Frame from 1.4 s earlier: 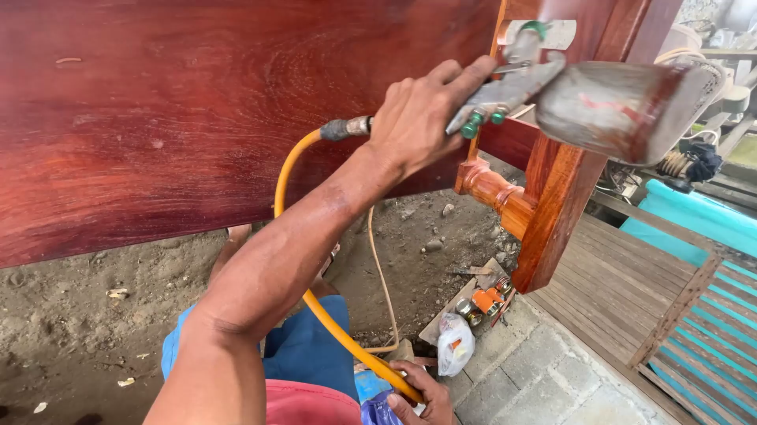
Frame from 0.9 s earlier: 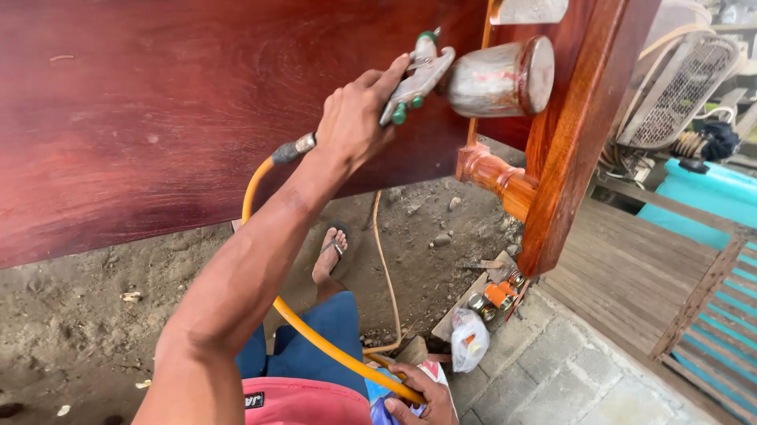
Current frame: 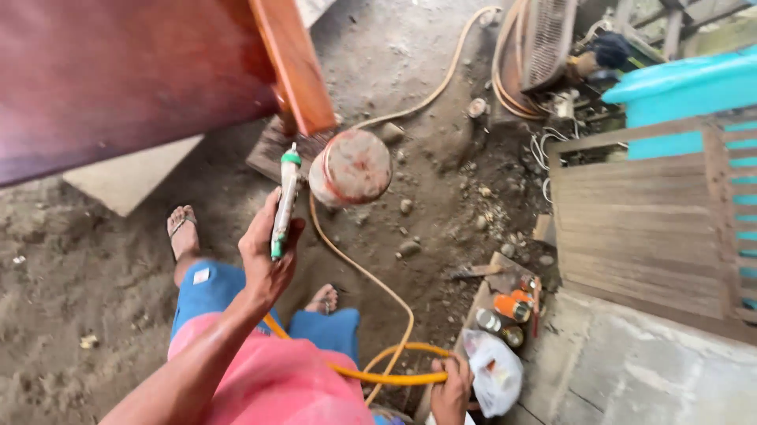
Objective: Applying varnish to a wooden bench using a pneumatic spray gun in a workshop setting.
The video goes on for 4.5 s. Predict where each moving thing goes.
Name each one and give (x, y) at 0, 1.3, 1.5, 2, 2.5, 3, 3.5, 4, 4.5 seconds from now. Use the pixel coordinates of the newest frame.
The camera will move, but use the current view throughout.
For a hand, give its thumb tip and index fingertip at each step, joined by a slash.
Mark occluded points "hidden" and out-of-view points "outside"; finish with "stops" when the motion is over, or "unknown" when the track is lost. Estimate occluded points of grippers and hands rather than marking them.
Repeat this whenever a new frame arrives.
metal spray gun with cup: (319, 181) (425, 93) (415, 86) (389, 73) (369, 104) (397, 80) (375, 85) (344, 110) (333, 124)
orange air hose: (367, 377) (524, 182) (522, 165) (496, 156) (505, 161) (504, 157) (490, 152) (467, 156) (460, 160)
left hand: (299, 220)/(278, 191) (434, 127)/(415, 129) (417, 119)/(407, 126) (386, 107)/(384, 122) (381, 126)/(372, 138) (398, 109)/(389, 120) (379, 110)/(370, 121) (355, 130)/(346, 135) (347, 136)/(337, 147)
right hand: (437, 364)/(439, 364) (553, 115)/(542, 113) (553, 110)/(550, 111) (538, 134)/(533, 129) (537, 133)/(535, 129) (533, 134)/(531, 131) (520, 140)/(513, 133) (491, 151)/(480, 140) (483, 151)/(474, 142)

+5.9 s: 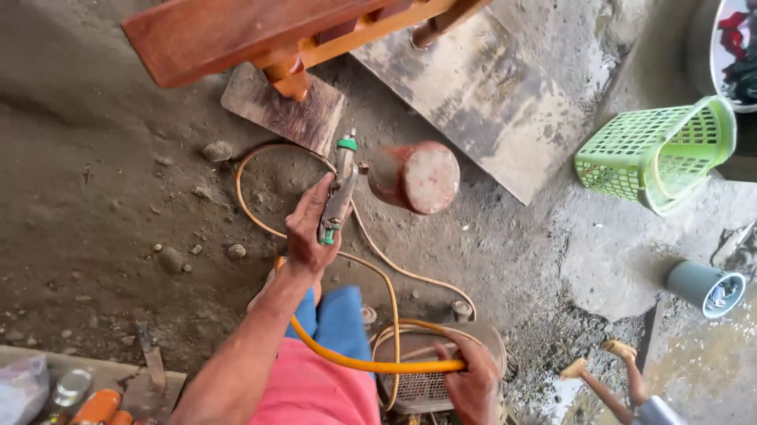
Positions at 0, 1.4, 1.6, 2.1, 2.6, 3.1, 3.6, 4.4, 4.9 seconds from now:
metal spray gun with cup: (378, 177) (423, 7) outside (402, 17) (398, 36) (425, 30) (373, 62) (368, 95) (429, 105)
orange air hose: (349, 361) (560, 192) (567, 182) (577, 174) (580, 175) (553, 180) (506, 168) (504, 183) (514, 246)
left hand: (349, 205)/(325, 177) (424, 69)/(404, 69) (424, 52)/(408, 56) (415, 67)/(398, 73) (417, 65)/(398, 79) (419, 72)/(400, 79) (382, 91)/(372, 94) (385, 113)/(373, 115) (415, 138)/(390, 128)
right hand: (435, 349)/(446, 333) (614, 173)/(609, 170) (612, 175)/(605, 166) (619, 166)/(612, 159) (627, 167)/(618, 157) (593, 176)/(586, 168) (536, 173)/(526, 153) (540, 183)/(528, 165) (574, 222)/(550, 201)

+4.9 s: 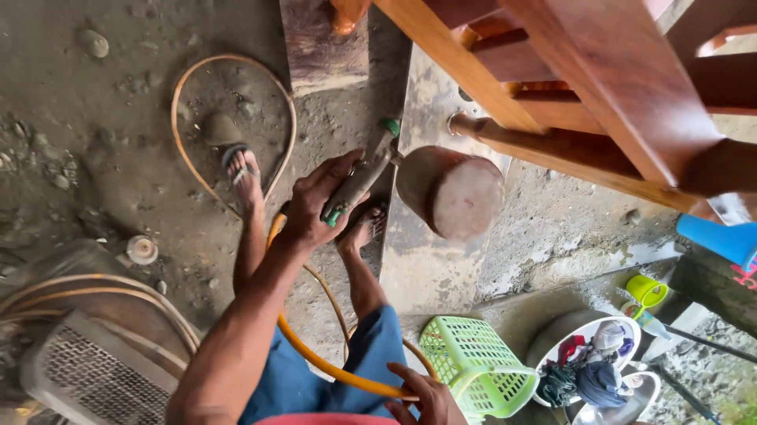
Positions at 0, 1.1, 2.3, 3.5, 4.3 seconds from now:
metal spray gun with cup: (408, 179) (339, 105) (427, 173) (511, 256) (607, 243)
orange air hose: (322, 366) (149, 288) (178, 278) (272, 327) (267, 362)
left hand: (364, 187)/(357, 150) (283, 100)/(289, 59) (360, 168)/(400, 116) (445, 225)/(488, 192) (507, 225)/(573, 185)
right hand: (386, 401)/(390, 362) (199, 357)/(225, 324) (230, 354)/(255, 321) (321, 399)/(338, 371) outside/(357, 407)

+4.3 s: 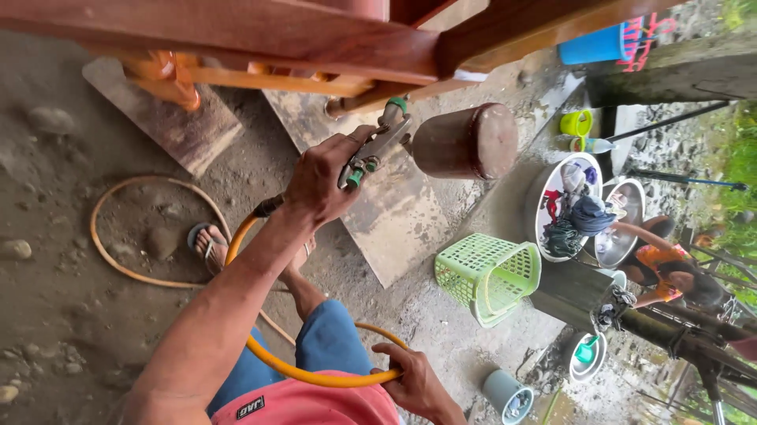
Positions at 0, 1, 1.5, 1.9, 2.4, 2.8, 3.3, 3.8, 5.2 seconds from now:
metal spray gun with cup: (420, 142) hidden outside hidden outside outside outside hidden outside
orange air hose: (290, 369) outside outside outside hidden outside outside (271, 410) outside
right hand: (371, 373)/(371, 354) outside outside outside/(252, 347) unknown

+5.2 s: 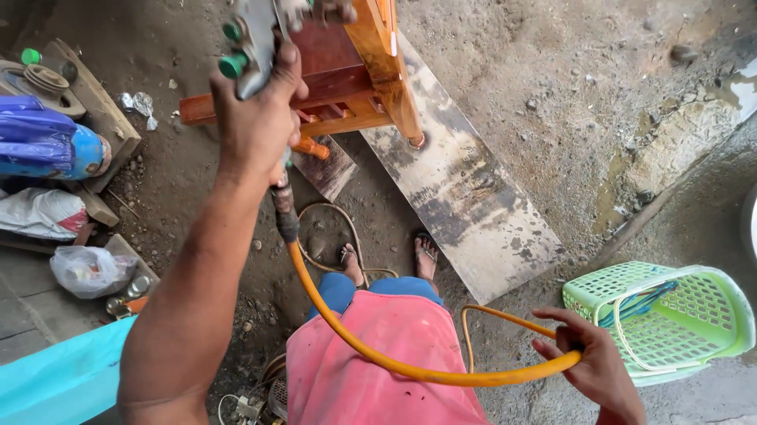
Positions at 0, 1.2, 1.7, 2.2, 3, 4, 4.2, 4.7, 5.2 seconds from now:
metal spray gun with cup: (270, 33) (326, 133) (303, 107) (342, 156) (362, 155) (404, 177) (409, 179) (414, 175) (398, 176)
orange air hose: (396, 367) (388, 297) (336, 279) (299, 298) (356, 269) (347, 255) (349, 251) (354, 248) (355, 255)
left hand: (290, 51)/(301, 65) (314, 160)/(281, 122) (302, 125)/(282, 86) (330, 179)/(314, 137) (369, 169)/(340, 137) (393, 189)/(387, 173) (397, 193)/(392, 176) (404, 193)/(396, 171) (392, 185)/(387, 170)
right hand: (534, 344)/(530, 316) (445, 322)/(440, 310) (358, 324)/(363, 311) (319, 338)/(328, 325) (360, 295)/(370, 288) (352, 269)/(365, 257) (351, 262)/(366, 255) (354, 260)/(368, 251) (355, 266)/(371, 258)

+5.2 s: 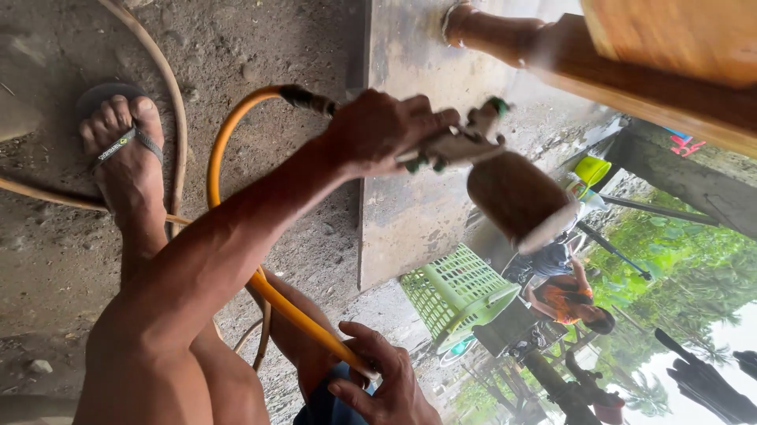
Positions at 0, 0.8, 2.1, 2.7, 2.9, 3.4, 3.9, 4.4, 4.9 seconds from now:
metal spray gun with cup: (483, 165) outside hidden outside outside outside outside outside outside
orange air hose: (284, 305) outside hidden outside outside outside outside outside outside
left hand: (428, 150)/(455, 117) outside unknown
right hand: (332, 387)/(343, 329) (655, 381)/(647, 344) unknown

